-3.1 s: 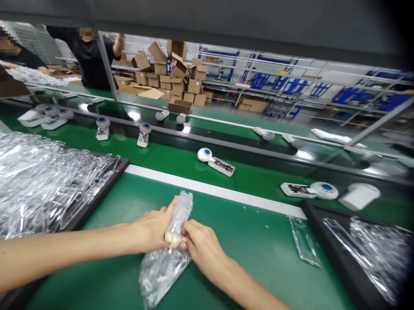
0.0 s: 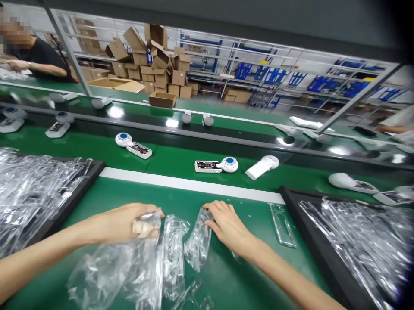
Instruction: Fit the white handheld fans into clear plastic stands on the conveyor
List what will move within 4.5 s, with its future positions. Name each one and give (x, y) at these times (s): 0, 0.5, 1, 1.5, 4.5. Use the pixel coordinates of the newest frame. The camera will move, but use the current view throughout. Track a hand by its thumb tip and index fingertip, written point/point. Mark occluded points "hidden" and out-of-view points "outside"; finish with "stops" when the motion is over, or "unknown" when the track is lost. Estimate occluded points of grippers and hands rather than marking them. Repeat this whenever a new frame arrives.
bunch of clear plastic bags: (123, 267) (156, 261) (85, 279) (51, 300) hidden
small clear plastic bag: (199, 241) (202, 241) (217, 259) (171, 243) hidden
clear plastic stand: hidden hidden (184, 248) (184, 248) (137, 225)
left hand: (160, 231)/(163, 218) (168, 228)/(164, 226) (161, 211)/(153, 218) (141, 203)/(131, 204) unknown
right hand: (207, 219)/(200, 210) (213, 219)/(216, 216) (231, 244)/(234, 265) (199, 202)/(201, 220) (142, 216)/(138, 199)

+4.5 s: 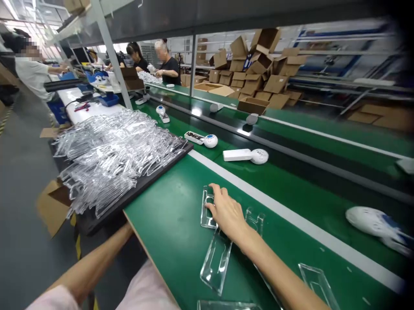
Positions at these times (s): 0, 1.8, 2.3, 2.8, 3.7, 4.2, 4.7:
white handheld fan: (202, 139) (181, 131) (243, 129) (327, 160) (271, 172) (269, 146) (259, 126)
white handheld fan: (246, 156) (246, 156) (246, 156) (207, 133) (207, 203) stops
clear plastic stand: (209, 208) hidden (246, 134) (316, 180) (282, 188) (273, 159) (273, 144)

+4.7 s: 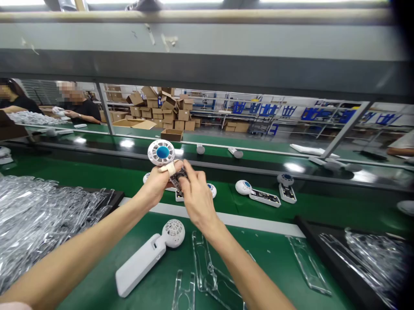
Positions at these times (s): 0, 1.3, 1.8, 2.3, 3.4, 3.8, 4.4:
white handheld fan: (168, 164) hidden (128, 162) stops
white handheld fan: (148, 179) (141, 166) (182, 167) (177, 165) (147, 164) stops
white handheld fan: (208, 191) (208, 191) (208, 191) (208, 191) (139, 181) (158, 182) (210, 187)
clear plastic stand: (203, 261) (206, 218) (185, 174) (186, 175) hidden hidden hidden
clear plastic stand: (261, 276) (261, 276) hidden hidden (250, 266) (253, 262) (247, 256)
left hand: (187, 162)/(184, 165) (145, 162)/(138, 159) (192, 156)/(183, 155) (193, 164)/(193, 166) (143, 184)/(140, 175) unknown
right hand: (185, 174)/(184, 164) (213, 224)/(199, 216) (181, 180)/(192, 166) (186, 183)/(189, 163) (253, 283)/(249, 265) (264, 268)/(255, 260) (255, 247)/(241, 227)

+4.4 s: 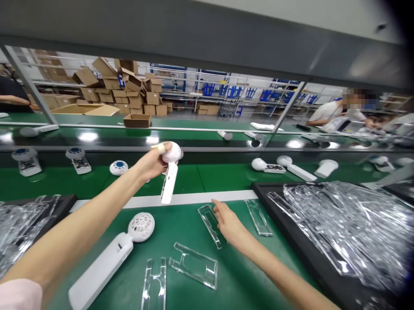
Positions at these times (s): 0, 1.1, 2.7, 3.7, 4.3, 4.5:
white handheld fan: (170, 171) (177, 174) (7, 157) hidden hidden hidden
white handheld fan: (121, 168) (121, 168) (73, 165) (208, 168) (201, 161) (204, 158)
white handheld fan: (204, 157) (204, 157) (118, 166) (212, 235) stops
clear plastic stand: (258, 217) (258, 217) hidden (250, 205) (197, 177) (201, 174)
clear plastic stand: (210, 226) (183, 182) hidden hidden hidden hidden
left hand: (175, 144)/(172, 147) (188, 157)/(181, 157) (84, 153)/(69, 153) (204, 147)/(199, 151) (208, 150)/(194, 150) (205, 148)/(196, 148)
right hand: (219, 215)/(208, 201) (184, 190)/(188, 171) (122, 174)/(113, 171) (247, 206)/(247, 194) (197, 186)/(201, 168) (202, 186)/(205, 165)

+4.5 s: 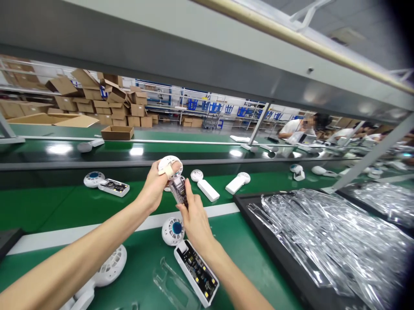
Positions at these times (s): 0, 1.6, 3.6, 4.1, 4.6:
white handheld fan: (175, 179) (83, 179) hidden hidden hidden
bunch of clear plastic stands: hidden hidden (284, 220) (302, 248) (291, 242)
right hand: (182, 203)/(185, 180) (226, 201)/(222, 189) (275, 220)/(281, 210) (276, 223)/(280, 205) (270, 224)/(264, 198)

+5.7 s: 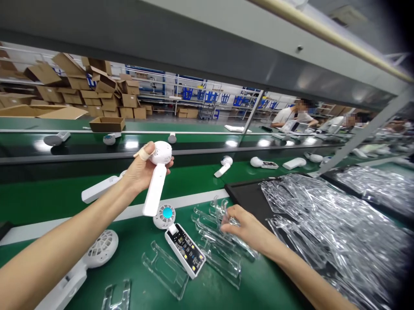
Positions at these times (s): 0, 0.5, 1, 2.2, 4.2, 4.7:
white handheld fan: (157, 177) (154, 182) (135, 180) (126, 169) (53, 182) (53, 182)
white handheld fan: (102, 187) (102, 187) (102, 187) (102, 187) hidden (138, 156)
clear plastic stand: hidden hidden hidden hidden (211, 198) (151, 170)
left hand: (158, 139)/(166, 148) (151, 141)/(166, 149) (126, 137)/(143, 145) (107, 132)/(127, 137) unknown
right hand: (224, 226)/(226, 226) (219, 193)/(217, 203) (187, 204)/(193, 190) (128, 181)/(145, 158) (213, 193)/(204, 190) (143, 173)/(155, 158)

